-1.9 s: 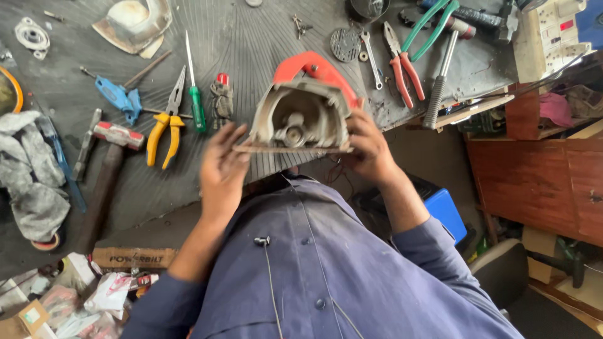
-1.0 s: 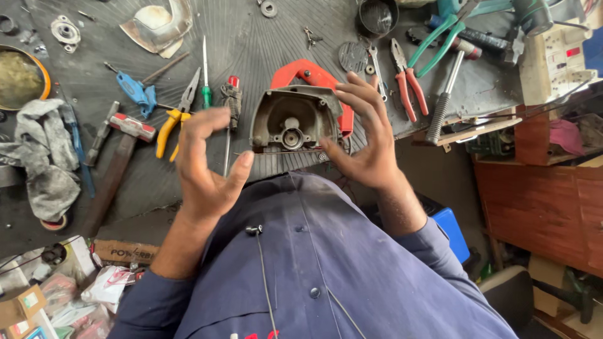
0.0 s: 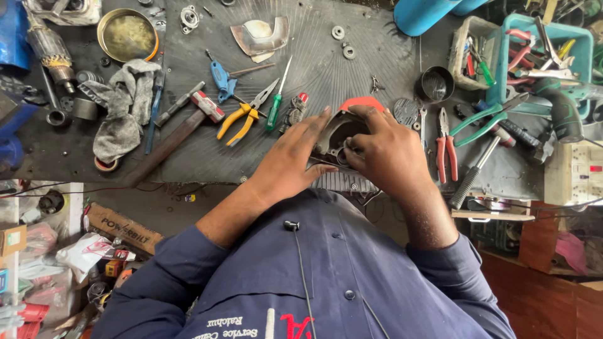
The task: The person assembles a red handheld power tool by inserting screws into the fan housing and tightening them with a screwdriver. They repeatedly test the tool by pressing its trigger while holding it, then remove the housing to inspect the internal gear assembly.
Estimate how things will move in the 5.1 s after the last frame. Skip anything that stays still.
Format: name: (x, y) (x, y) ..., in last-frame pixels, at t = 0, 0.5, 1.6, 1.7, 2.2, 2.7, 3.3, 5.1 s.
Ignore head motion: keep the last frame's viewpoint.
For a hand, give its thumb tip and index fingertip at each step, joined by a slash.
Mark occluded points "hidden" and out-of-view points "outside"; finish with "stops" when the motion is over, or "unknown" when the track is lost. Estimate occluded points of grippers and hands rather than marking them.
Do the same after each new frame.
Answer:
gear assembly with silver flange: (189, 18) (189, 18) (189, 18) (189, 18) (187, 21) (322, 161) (366, 171) (377, 132)
left hand: (334, 172)/(326, 108) (332, 174)/(323, 109) (200, 46)/(173, 0) (186, 39)/outside (194, 34)/(190, 12) (315, 169)/(331, 136) (357, 170)/(367, 145) unknown
right hand: (347, 152)/(354, 146) (345, 154)/(352, 145) (366, 168)/(374, 166) (377, 177)/(386, 178) (405, 179)/(414, 174) (365, 183)/(376, 153) (385, 180)/(390, 138) (389, 127)/(396, 124)

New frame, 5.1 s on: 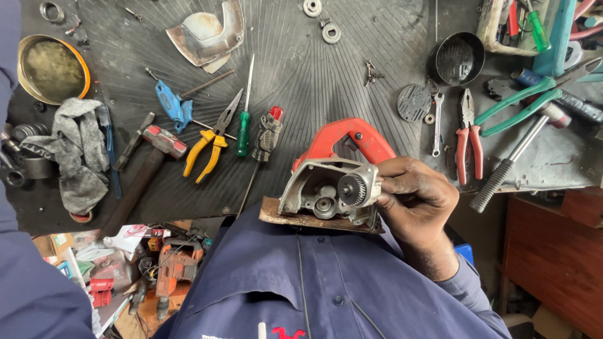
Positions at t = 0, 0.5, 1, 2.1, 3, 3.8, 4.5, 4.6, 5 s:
gear assembly with silver flange: (358, 188) (391, 181) (391, 192) (368, 247) (369, 256) (359, 242) (353, 249) (353, 248) (355, 244)
right hand: (369, 193)/(381, 185) (400, 193)/(406, 180) (400, 197)/(401, 178) (376, 246)/(383, 234) (384, 251)/(386, 244) (372, 242)/(377, 230) (370, 253)/(372, 230) stops

